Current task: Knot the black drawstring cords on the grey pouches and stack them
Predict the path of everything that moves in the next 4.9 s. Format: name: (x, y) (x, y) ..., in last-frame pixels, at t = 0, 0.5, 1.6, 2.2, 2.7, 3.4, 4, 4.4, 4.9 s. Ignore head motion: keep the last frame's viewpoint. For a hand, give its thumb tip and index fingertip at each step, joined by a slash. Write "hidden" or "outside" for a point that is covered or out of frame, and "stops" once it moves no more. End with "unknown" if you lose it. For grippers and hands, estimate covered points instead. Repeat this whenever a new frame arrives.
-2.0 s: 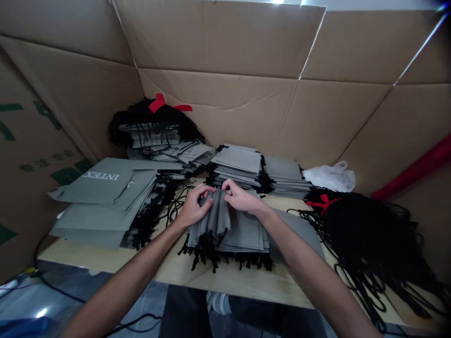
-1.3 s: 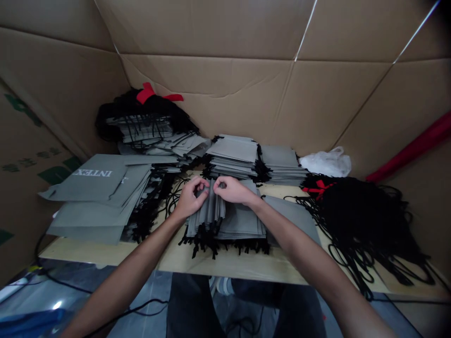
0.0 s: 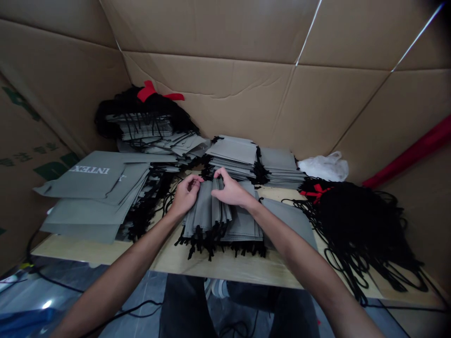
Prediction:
right hand: (209, 188)/(213, 184) (202, 192)/(214, 192) (205, 186)/(213, 189) (207, 189)/(211, 185) (204, 191)/(213, 193) (207, 190)/(211, 182) (206, 193)/(213, 191) (206, 194)/(212, 194) (206, 199)/(211, 194)

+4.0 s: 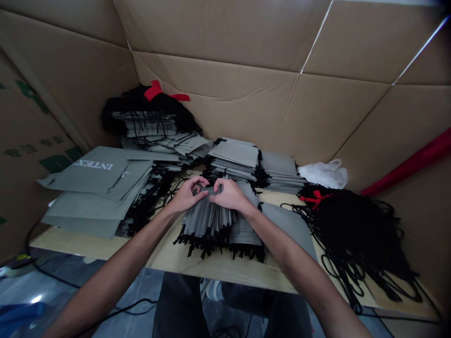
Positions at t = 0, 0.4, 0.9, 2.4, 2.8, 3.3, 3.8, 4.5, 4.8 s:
thick stack of grey drawstring pouches: (209, 215) (209, 214) (208, 216) (212, 213) (211, 214) (213, 211) (213, 211) (220, 208) (222, 205)
left hand: (209, 189)/(209, 183) (208, 188)/(208, 182) (208, 189)/(208, 183) (211, 192)/(210, 185) (210, 190)/(209, 184) (204, 182)/(205, 177) (207, 186)/(208, 179) (207, 184)/(209, 170) (207, 188)/(203, 163)
right hand: (207, 193)/(213, 192) (207, 194)/(212, 194) (206, 199)/(211, 195) (208, 189)/(211, 188) (206, 187)/(211, 189) (211, 186)/(213, 186) (212, 185)/(214, 186) (217, 179)/(219, 181) (221, 176)/(221, 179)

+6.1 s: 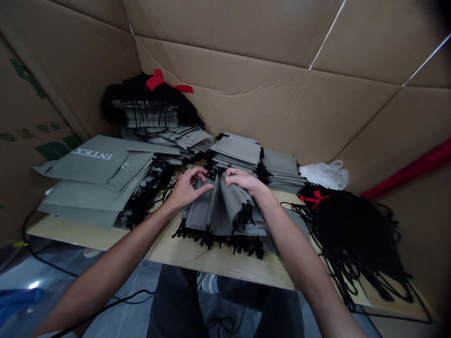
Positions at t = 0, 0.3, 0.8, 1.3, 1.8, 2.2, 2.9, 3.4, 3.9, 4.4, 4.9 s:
thick stack of grey drawstring pouches: (221, 205) (218, 205) (209, 200) (205, 201) (214, 197) stops
left hand: (212, 182)/(207, 174) (210, 179)/(210, 176) (221, 172)/(221, 177) (215, 175)/(215, 175) stops
right hand: (219, 176)/(220, 178) (218, 175)/(220, 178) (222, 164)/(221, 165) (214, 181)/(217, 179) (225, 173)/(225, 178) (214, 183)/(225, 186) (225, 179)/(226, 181) (214, 187)/(226, 187) (225, 179)/(228, 174) (211, 188)/(224, 186) (221, 181)/(224, 175)

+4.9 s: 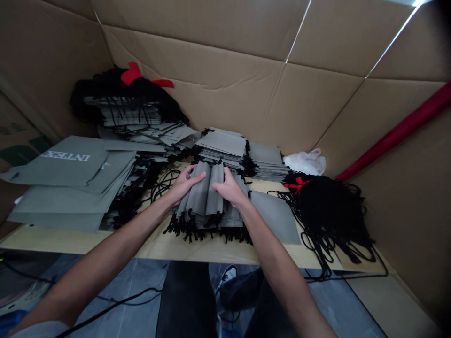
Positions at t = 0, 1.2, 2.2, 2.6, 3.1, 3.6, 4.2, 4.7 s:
right hand: (208, 176)/(211, 169) (212, 173)/(215, 166) (205, 177)/(210, 181) stops

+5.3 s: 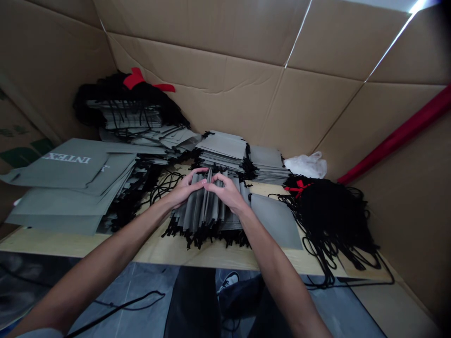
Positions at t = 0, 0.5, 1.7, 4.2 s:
thick stack of grey drawstring pouches: (203, 205) (204, 203) (264, 184) (211, 199)
thin bunch of grey drawstring pouches: hidden hidden (101, 264) (148, 286)
left hand: (206, 178)/(207, 173) (206, 179)/(207, 172) (162, 199)/(172, 199) (167, 235)/(174, 213)
right hand: (203, 182)/(211, 186) (206, 181)/(207, 181) (266, 169)/(268, 136) (186, 167)/(197, 165)

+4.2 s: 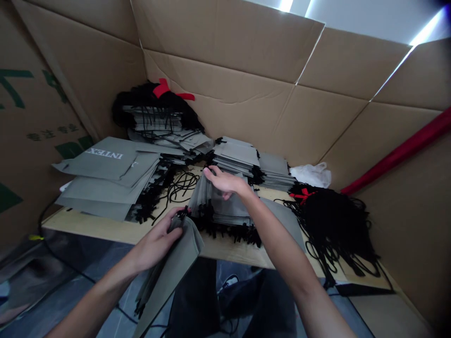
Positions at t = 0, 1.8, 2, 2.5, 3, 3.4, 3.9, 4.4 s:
thick stack of grey drawstring pouches: (220, 199) (224, 219) stops
thin bunch of grey drawstring pouches: (168, 268) (259, 192) (245, 170) (223, 194) (227, 196) stops
left hand: (184, 226)/(190, 208) (214, 193)/(215, 188) (208, 196)/(213, 188) (203, 187)/(207, 182) (202, 186)/(203, 177) (200, 187)/(203, 179) (188, 193)/(193, 185) (190, 197)/(193, 191)
right hand: (203, 168)/(210, 167) (280, 182)/(277, 191) (257, 180)/(254, 188) (240, 195)/(243, 188) (268, 201)/(270, 197) (293, 208)/(300, 205) (294, 214)/(300, 211) (301, 206)/(307, 205)

